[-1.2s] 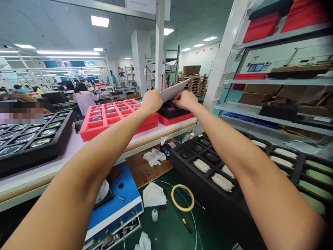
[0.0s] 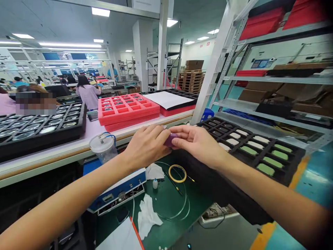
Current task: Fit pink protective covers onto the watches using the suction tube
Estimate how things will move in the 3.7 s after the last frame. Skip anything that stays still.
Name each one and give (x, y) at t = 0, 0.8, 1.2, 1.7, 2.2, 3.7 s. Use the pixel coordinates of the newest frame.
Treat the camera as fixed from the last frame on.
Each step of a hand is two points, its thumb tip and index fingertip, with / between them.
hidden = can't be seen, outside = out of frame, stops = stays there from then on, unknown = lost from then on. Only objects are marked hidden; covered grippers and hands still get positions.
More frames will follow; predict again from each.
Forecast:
watch with purple-pink cover: (170, 140) (122, 196) (133, 194) (109, 238) (100, 235) outside
crumpled white wipe: (148, 216) (148, 216) (148, 216) (148, 216) (148, 216) (148, 227)
left hand: (168, 143)/(167, 137) (109, 198)/(131, 204) (133, 212)/(139, 189) (104, 240)/(119, 227) (97, 233)/(110, 228) outside/(107, 236)
right hand: (168, 140)/(165, 131) (127, 190)/(119, 188) (138, 190)/(127, 182) (177, 190)/(176, 188) (152, 235)/(155, 238) (157, 237)/(151, 228)

